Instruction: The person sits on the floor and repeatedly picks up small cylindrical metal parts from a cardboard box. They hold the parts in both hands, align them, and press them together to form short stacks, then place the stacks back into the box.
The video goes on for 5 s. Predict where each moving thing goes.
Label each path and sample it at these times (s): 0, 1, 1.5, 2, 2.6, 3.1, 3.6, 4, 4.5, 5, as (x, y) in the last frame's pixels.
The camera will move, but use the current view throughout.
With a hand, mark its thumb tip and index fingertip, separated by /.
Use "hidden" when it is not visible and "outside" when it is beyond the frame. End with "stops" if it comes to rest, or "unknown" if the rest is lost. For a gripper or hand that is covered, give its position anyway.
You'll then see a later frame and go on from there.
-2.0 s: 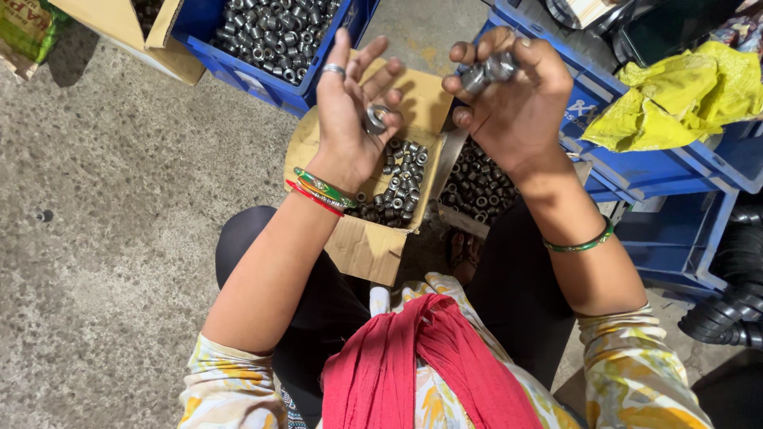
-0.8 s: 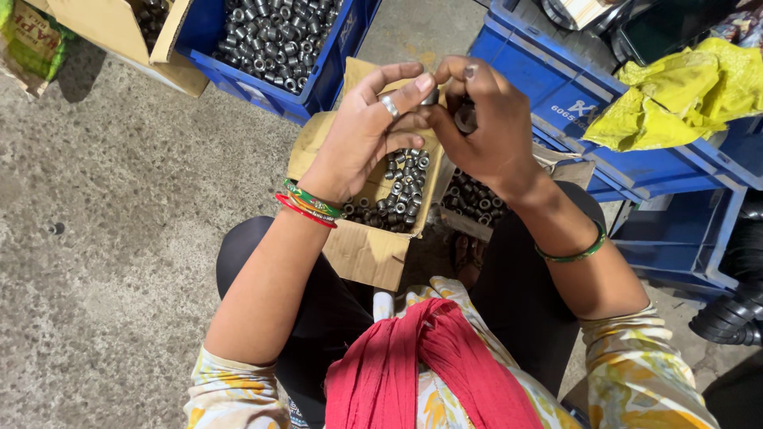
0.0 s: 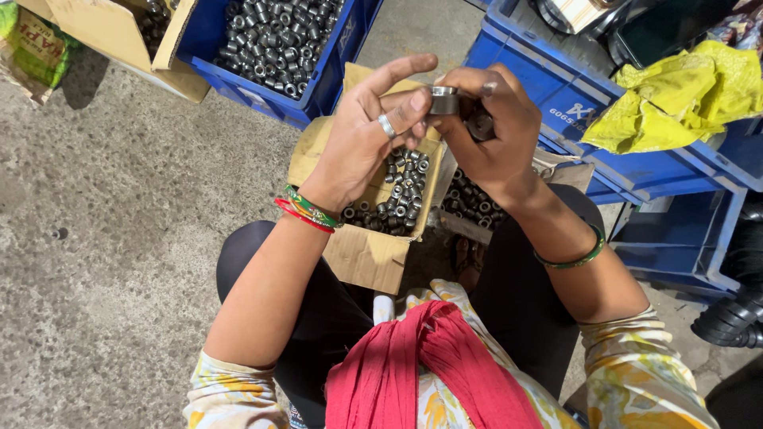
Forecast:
small bunch of metal parts: (479, 123) (471, 124) (472, 120) (476, 114) (475, 105) hidden hidden hidden hidden hidden
left hand: (423, 99)/(435, 63) (423, 92)/(420, 57) (431, 103)/(415, 57) (425, 103)/(418, 50) (399, 81)/(398, 53) (260, 30)/(293, 21) (242, 35)/(268, 47) (253, 53)/(278, 56) (248, 50)/(288, 38) (276, 59)/(315, 52)
right hand: (432, 104)/(449, 86) (428, 105)/(437, 80) (430, 100)/(442, 76) (426, 95)/(442, 68) (444, 111)/(453, 98) (442, 125)/(455, 150) (329, 58)/(333, 59) (314, 210)/(306, 169) (289, 199)/(292, 161) (296, 193)/(302, 163)

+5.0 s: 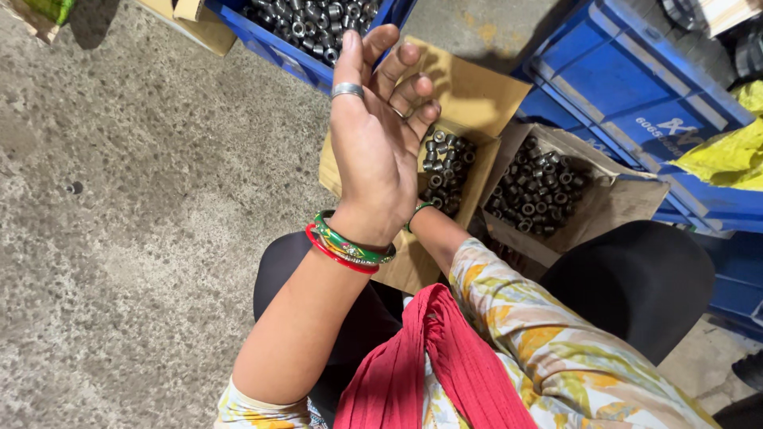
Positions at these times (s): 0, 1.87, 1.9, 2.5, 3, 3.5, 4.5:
left hand: (344, 44)/(391, 38) (387, 37)/(411, 66) (387, 37)/(411, 66) (385, 41)/(428, 43) (393, 49)/(436, 53) (410, 46)/(442, 52) (404, 37)/outside
right hand: (330, 176)/(337, 141) (434, 76)/(440, 67) (413, 84)/(418, 72) (457, 125)/(460, 105) (474, 121)/(479, 95) (476, 116)/(480, 94) (548, 25)/(558, 32)

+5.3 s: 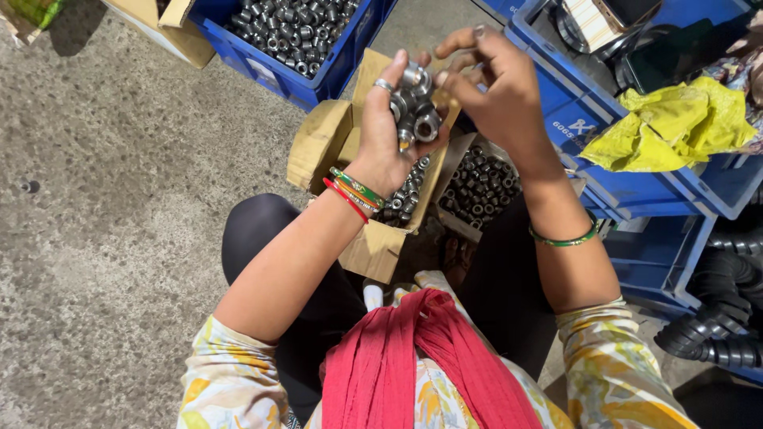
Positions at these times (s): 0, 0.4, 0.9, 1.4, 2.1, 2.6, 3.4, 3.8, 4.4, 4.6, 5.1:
handful of metal parts: (412, 108) (414, 112) (413, 118) (409, 120) (414, 123) (415, 121) (420, 125) (418, 124) (419, 124) (418, 122) (414, 119)
cylindrical metal part: (414, 77) (438, 69) (441, 57) (437, 61) (459, 88) (454, 74) (455, 84) (449, 81) (455, 76) (450, 83) (451, 82)
left hand: (399, 55)/(428, 60) (400, 57)/(429, 67) (416, 65)/(428, 79) (421, 77)/(430, 66) (444, 105)/(449, 93) (439, 86)/(447, 78) (437, 89)/(447, 83) (432, 83)/(443, 81) (438, 84)/(450, 80) (433, 82)/(443, 79) (437, 89)/(443, 86)
right hand: (441, 74)/(443, 54) (438, 88)/(438, 51) (439, 78)/(458, 62) (448, 77)/(460, 35) (462, 67)/(464, 68) (449, 88)/(458, 55) (470, 68)/(459, 74) (455, 99)/(463, 70) (455, 86)/(461, 63) (451, 95)/(456, 71) (463, 74)/(453, 71)

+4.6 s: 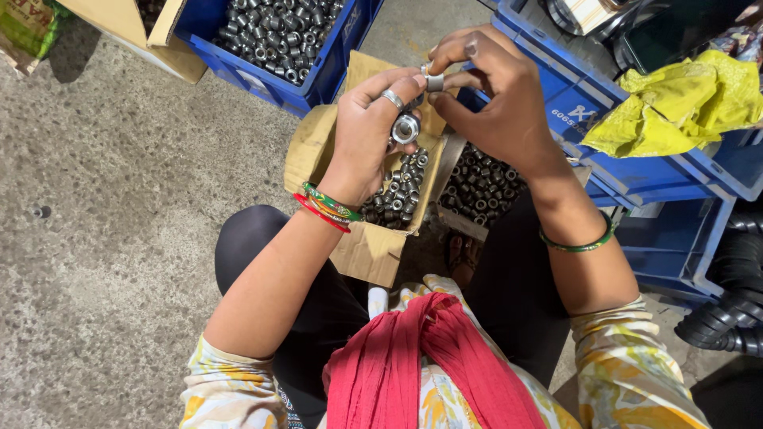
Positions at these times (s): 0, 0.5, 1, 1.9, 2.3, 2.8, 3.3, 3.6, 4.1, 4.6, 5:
handful of metal parts: (404, 124) (401, 121) (404, 124) (389, 109) (386, 113) (397, 119) (401, 122) (403, 124) (406, 127) (400, 116) (406, 123)
cylindrical metal part: (433, 81) (435, 80) (433, 78) (451, 115) (456, 116) (480, 89) (481, 92) (475, 94) (473, 98) hidden hidden
left hand: (416, 82)/(427, 77) (421, 88)/(428, 84) (417, 80)/(428, 77) (377, 65)/(402, 60) (378, 62)/(406, 69) (411, 77)/(421, 58) (419, 77)/(427, 66) (414, 72)/(435, 74) (419, 74)/(437, 78) (429, 80)/(435, 83) (417, 71)/(434, 97)
right hand: (435, 94)/(437, 69) (446, 70)/(436, 68) (433, 88)/(442, 59) (406, 136)/(399, 91) (418, 140)/(399, 101) (436, 83)/(440, 39) (435, 82)/(448, 50) (427, 87)/(440, 57) (430, 85)/(440, 57) (437, 81)/(449, 55) (430, 79)/(440, 56)

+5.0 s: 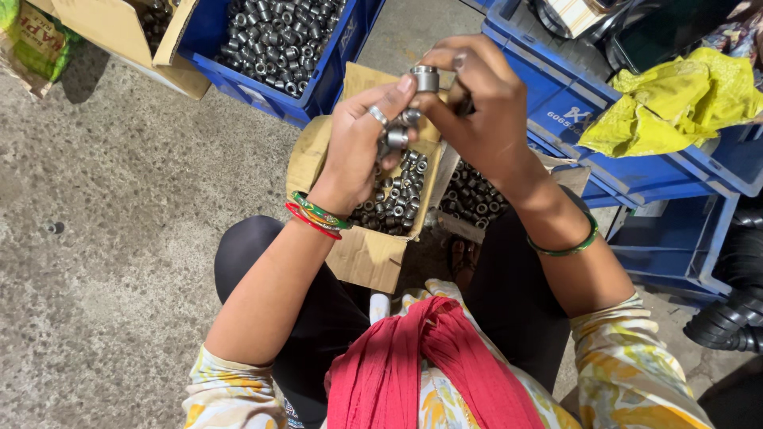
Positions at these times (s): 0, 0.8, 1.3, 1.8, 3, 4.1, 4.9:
handful of metal parts: (398, 131) (400, 133) (400, 131) (402, 132) (382, 122) (393, 124) (385, 117)
cylindrical metal part: (424, 79) (426, 80) (426, 78) (428, 77) (455, 98) (461, 107) (467, 102)
cylindrical metal part: hidden hidden hidden hidden (400, 97) (428, 88) (432, 87)
left hand: (406, 81)/(425, 105) (404, 77)/(420, 92) (401, 73)/(420, 92) (406, 76)/(425, 95) (370, 79)/(407, 70) (413, 82)/(416, 100) (414, 84)/(415, 79)
right hand: (420, 88)/(429, 65) (414, 91)/(426, 70) (417, 89)/(429, 68) (416, 88)/(429, 66) (420, 111)/(408, 88) (416, 98)/(425, 68) (419, 92)/(433, 73)

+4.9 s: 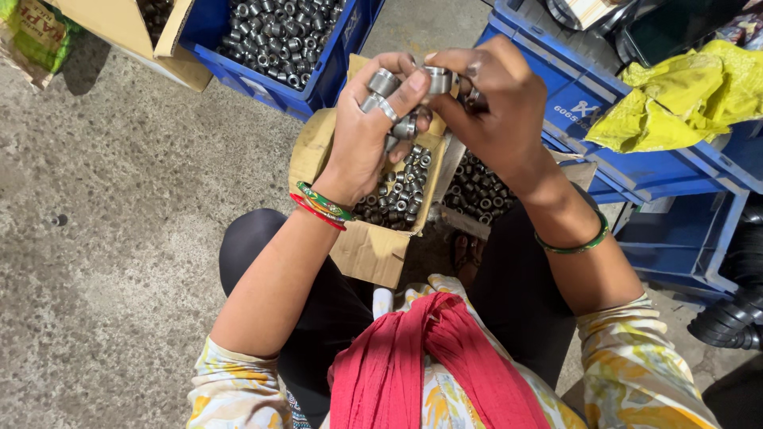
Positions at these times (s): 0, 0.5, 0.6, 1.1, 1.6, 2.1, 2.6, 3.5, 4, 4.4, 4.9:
handful of metal parts: (390, 111) (393, 113) (394, 112) (397, 116) (386, 104) (385, 102) (389, 112) (389, 112) (389, 108) (384, 113) (367, 110)
cylindrical metal part: (473, 95) (468, 100) (471, 98) (470, 97) (469, 100) (486, 99) (472, 103) (470, 102) (468, 101) (487, 85) hidden
cylindrical metal part: (438, 80) (433, 81) (435, 79) (432, 80) (433, 76) (446, 82) (435, 81) (426, 85) (431, 79) (471, 42) hidden
left hand: (420, 77)/(420, 72) (421, 79)/(411, 74) (410, 75)/(405, 74) (404, 72)/(409, 82) (425, 83)/(395, 74) (429, 101)/(397, 77) (418, 92)/(397, 78) (417, 85)/(397, 81) (423, 94)/(399, 82) (356, 67)/(386, 78) (341, 68)/(367, 65)
right hand: (424, 85)/(439, 65) (425, 92)/(433, 64) (426, 85)/(437, 64) (422, 89)/(437, 64) (433, 86)/(437, 60) (432, 86)/(448, 58) (430, 89)/(441, 67) (426, 97)/(428, 67) (424, 88)/(434, 62) (485, 50)/(468, 55) (469, 140)/(482, 138)

